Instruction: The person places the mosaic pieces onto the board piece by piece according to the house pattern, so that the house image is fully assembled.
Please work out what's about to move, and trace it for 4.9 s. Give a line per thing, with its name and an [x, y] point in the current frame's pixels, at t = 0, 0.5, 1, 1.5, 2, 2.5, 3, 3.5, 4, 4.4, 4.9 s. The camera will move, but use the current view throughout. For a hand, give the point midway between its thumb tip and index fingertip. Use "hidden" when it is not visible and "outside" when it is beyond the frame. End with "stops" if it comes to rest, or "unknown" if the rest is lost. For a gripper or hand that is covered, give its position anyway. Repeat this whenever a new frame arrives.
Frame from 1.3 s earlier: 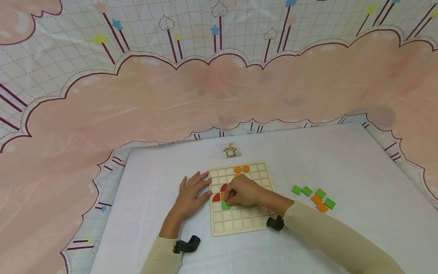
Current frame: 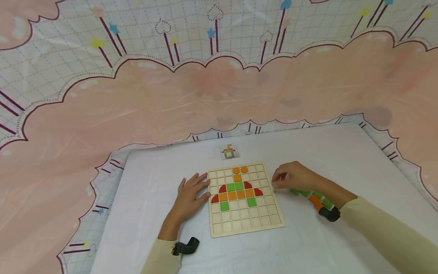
green square tile: [294, 191] [295, 190] [295, 190] [284, 188] [258, 190] [238, 199] [227, 211] [225, 216] stops
right hand: [269, 186] [287, 190] [289, 192] [278, 189] [252, 189] [232, 197] [220, 208] [219, 213] [219, 213] [222, 213] [233, 207]

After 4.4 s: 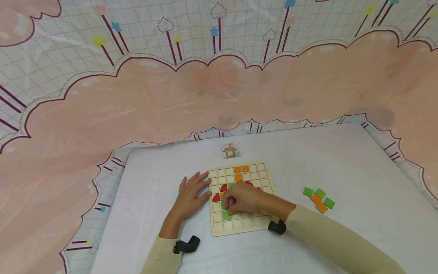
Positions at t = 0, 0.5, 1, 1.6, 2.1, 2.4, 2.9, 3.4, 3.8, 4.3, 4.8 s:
green square tile: [308, 192] [308, 192] [308, 192] [308, 192] [308, 192] [308, 192] [306, 191] [293, 190] [282, 192] [268, 195] [257, 201]
right hand: [223, 212] [234, 207] [259, 193] [293, 188] [301, 191] [301, 192] [300, 191] [289, 189] [277, 191] [263, 194] [252, 199]

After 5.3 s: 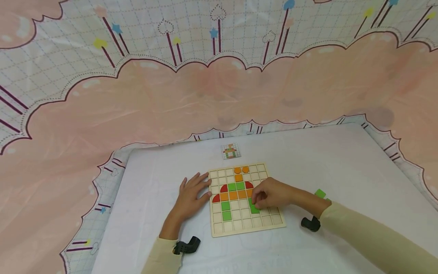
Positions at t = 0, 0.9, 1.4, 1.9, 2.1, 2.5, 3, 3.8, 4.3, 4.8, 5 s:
green square tile: [320, 194] [320, 194] [320, 194] hidden hidden hidden hidden [320, 194] [319, 193] [313, 189] [307, 190]
right hand: [250, 207] [251, 210] [257, 211] [268, 205] [276, 202] [290, 197] [306, 196] [314, 195] [312, 194] [308, 189] [303, 189]

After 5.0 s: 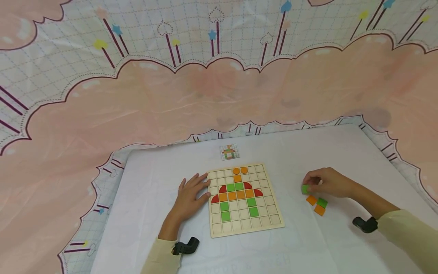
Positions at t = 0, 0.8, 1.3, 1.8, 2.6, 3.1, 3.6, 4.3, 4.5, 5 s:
green square tile: [305, 190] [274, 199] [262, 206] [257, 217] [256, 223] stops
right hand: [301, 189] [270, 198] [258, 205] [253, 214] [252, 219] [257, 217] [274, 203] [300, 197] [303, 199] [301, 194]

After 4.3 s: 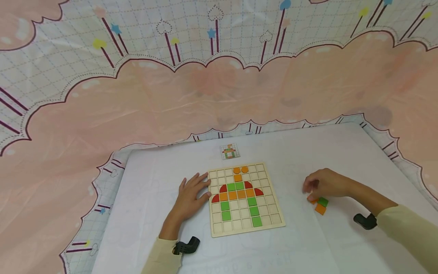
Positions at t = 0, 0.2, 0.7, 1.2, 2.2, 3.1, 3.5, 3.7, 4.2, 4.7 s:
orange square tile: [312, 200] [311, 199] [308, 193] [297, 188] [249, 213] [246, 223] stops
right hand: [301, 196] [304, 198] [302, 193] [292, 187] [244, 210] [242, 222] [243, 222] [245, 220] [269, 209] [296, 204]

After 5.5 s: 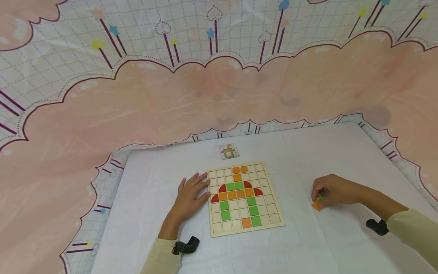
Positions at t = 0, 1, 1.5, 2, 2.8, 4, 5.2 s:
orange square tile: [317, 206] [284, 191] [257, 196] [240, 211] [237, 224] stops
right hand: [310, 204] [280, 189] [251, 194] [235, 209] [233, 222] [243, 221] [294, 201]

